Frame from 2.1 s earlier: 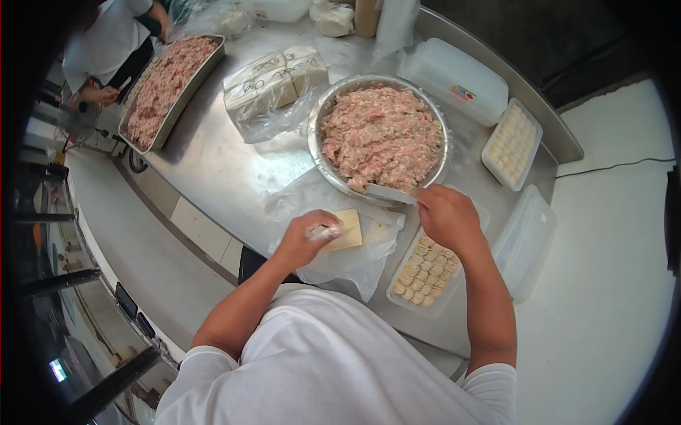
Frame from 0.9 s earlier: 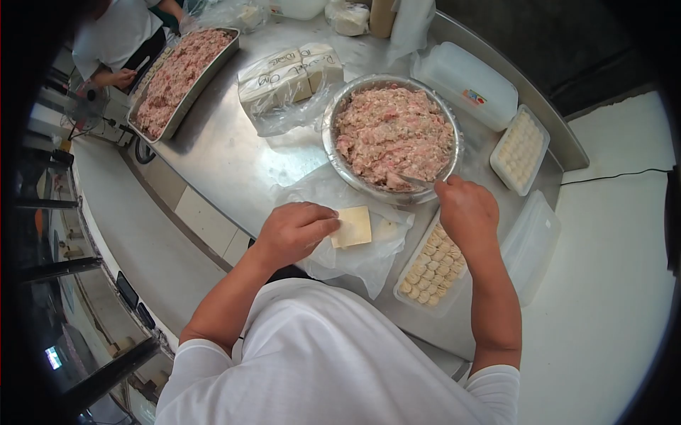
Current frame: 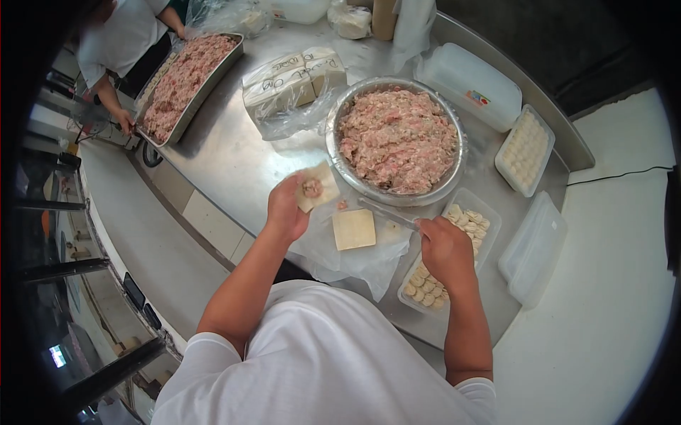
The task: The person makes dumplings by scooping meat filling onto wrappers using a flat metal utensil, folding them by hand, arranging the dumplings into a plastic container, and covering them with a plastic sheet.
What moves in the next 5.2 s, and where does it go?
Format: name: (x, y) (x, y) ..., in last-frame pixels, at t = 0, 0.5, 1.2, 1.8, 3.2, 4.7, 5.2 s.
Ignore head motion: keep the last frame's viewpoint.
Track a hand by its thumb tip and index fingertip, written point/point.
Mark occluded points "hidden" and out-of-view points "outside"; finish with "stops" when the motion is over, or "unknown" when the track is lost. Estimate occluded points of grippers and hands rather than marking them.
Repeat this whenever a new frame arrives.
flat metal spatula: (392, 215) (361, 209) (386, 188) (376, 201) (479, 261) (472, 260) (472, 260)
square dumpling wrapper: (316, 187) (323, 208) (317, 193) (340, 185) (433, 254) (473, 215) (471, 215)
left hand: (298, 171)/(312, 168) (318, 190)/(326, 191) (300, 175)/(317, 170) (314, 164)/(334, 159) (449, 248)/(454, 250) (467, 210)/(474, 206) (460, 212)/(464, 207)
right hand: (427, 232)/(418, 221) (386, 216)/(387, 216) (413, 200)/(409, 193) (412, 232)/(407, 214) (438, 266)/(433, 257) (470, 279)/(476, 272) (468, 277)/(476, 271)

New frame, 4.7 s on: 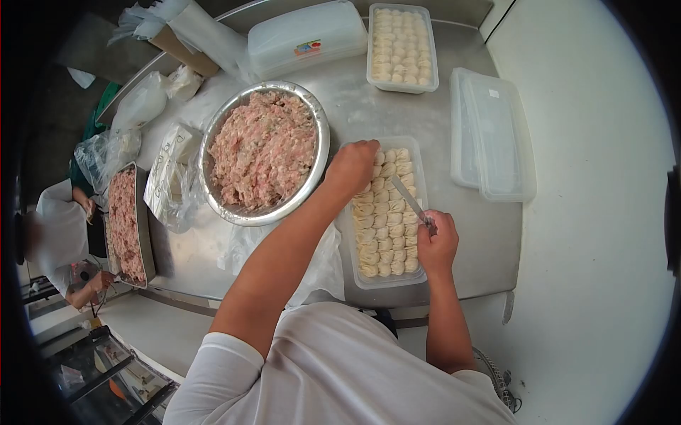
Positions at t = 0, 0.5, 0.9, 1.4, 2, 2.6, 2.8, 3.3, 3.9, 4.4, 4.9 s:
flat metal spatula: (412, 202) (413, 201) (401, 188) (352, 192) (286, 197) (270, 234) (278, 230) (262, 227) (295, 217) (417, 195) (422, 188)
square dumpling wrapper: (378, 158) (377, 159) (349, 172) hidden hidden hidden hidden hidden hidden hidden hidden
square dumpling wrapper: hidden hidden hidden (275, 250) (274, 254) (247, 244) (243, 241) (216, 242) (233, 239) (345, 237) (364, 163)
left hand: (368, 158)/(373, 148) (363, 166)/(365, 156) (319, 244)/(314, 220) (295, 264)/(286, 255) (265, 252)/(263, 246) (227, 239)/(242, 223) (223, 235)/(234, 218) (201, 235)/(207, 222) (250, 229)/(250, 232) (354, 234)/(354, 212) (356, 168)/(365, 151)
right hand: (423, 222)/(425, 211) (421, 221)/(424, 211) (425, 212)/(420, 197) (327, 182)/(329, 185) (306, 190)/(305, 188) (301, 233)/(281, 230) (311, 230)/(293, 226) (302, 235)/(282, 227) (329, 227)/(321, 216) (365, 229)/(362, 220) (417, 208)/(429, 196)

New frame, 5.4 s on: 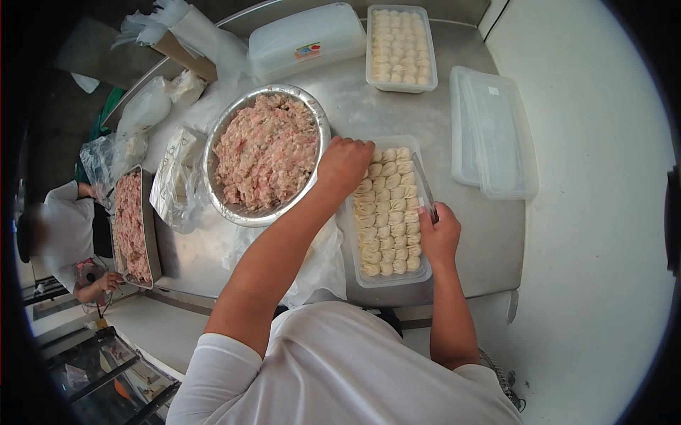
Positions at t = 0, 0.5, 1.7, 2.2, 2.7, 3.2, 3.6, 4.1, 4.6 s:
flat metal spatula: (426, 192) (430, 185) (335, 137) stops
square dumpling wrapper: (375, 156) (350, 163) hidden hidden hidden hidden hidden hidden hidden
clear plastic sheet: hidden hidden hidden hidden outside (134, 22) (271, 116) (358, 206) (517, 250)
clear plastic sheet: hidden hidden hidden hidden hidden hidden (311, 149) (378, 248) (450, 176)
left hand: (358, 156)/(361, 153) (344, 211)/(352, 193) (292, 266)/(285, 249) (168, 51)/(154, 42) (174, 2)/outside unknown
right hand: (421, 207)/(430, 206) (427, 199)/(437, 181) (323, 114)/(318, 102) (442, 210)/(441, 210) (439, 210)/(440, 211) (440, 208)/(440, 211) (412, 199)/(407, 181) (381, 255)/(378, 237) (519, 276)/(524, 267)

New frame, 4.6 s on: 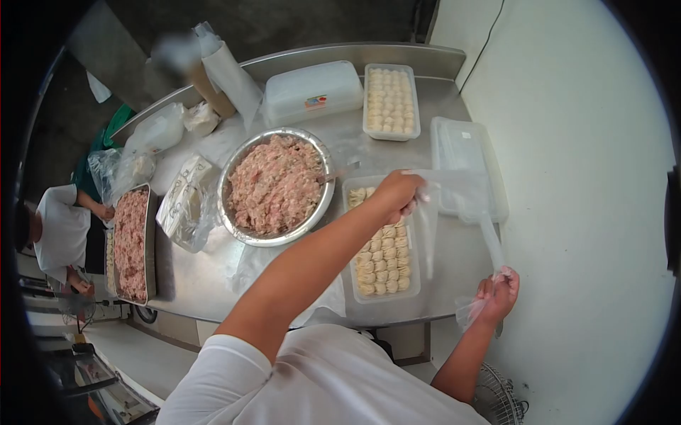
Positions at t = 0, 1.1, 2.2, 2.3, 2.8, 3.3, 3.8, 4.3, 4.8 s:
clear plastic sheet: (493, 255) (397, 257) (380, 249) (380, 252) (386, 240) (377, 237) stops
clear plastic sheet: (432, 202) (416, 172) stops
left hand: (420, 174)/(425, 183) (392, 241)/(395, 228) (374, 226)/(373, 203) (380, 229)/(381, 204) (375, 246)/(377, 225) (371, 244)/(367, 224) (358, 267)/(356, 241) (387, 233)/(395, 207) (397, 215)/(398, 191)
right hand: (499, 277)/(502, 268) (407, 267)/(407, 248) (415, 213)/(413, 215) (402, 212)/(400, 212) (406, 211)/(404, 208) (400, 237)/(410, 220) (408, 254)/(410, 234) (402, 259)/(405, 244) (364, 317)/(369, 296)

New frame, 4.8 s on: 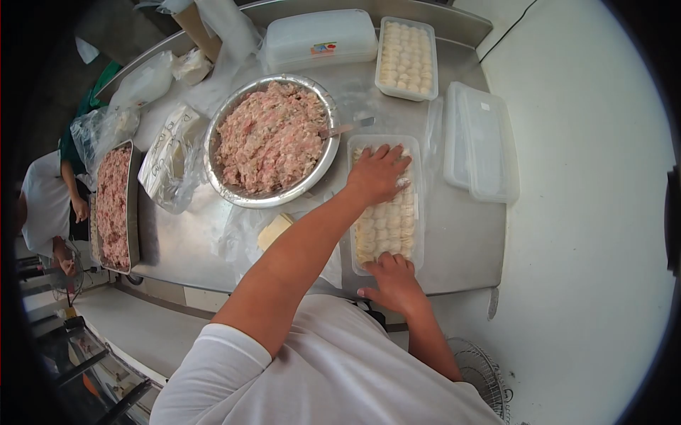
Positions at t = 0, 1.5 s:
flat metal spatula: (350, 126) (312, 167)
clear plastic sheet: (384, 207) (351, 213)
left hand: (405, 181)/(408, 155) (290, 248)/(289, 237)
right hand: (362, 291)/(368, 267) (348, 151)/(338, 154)

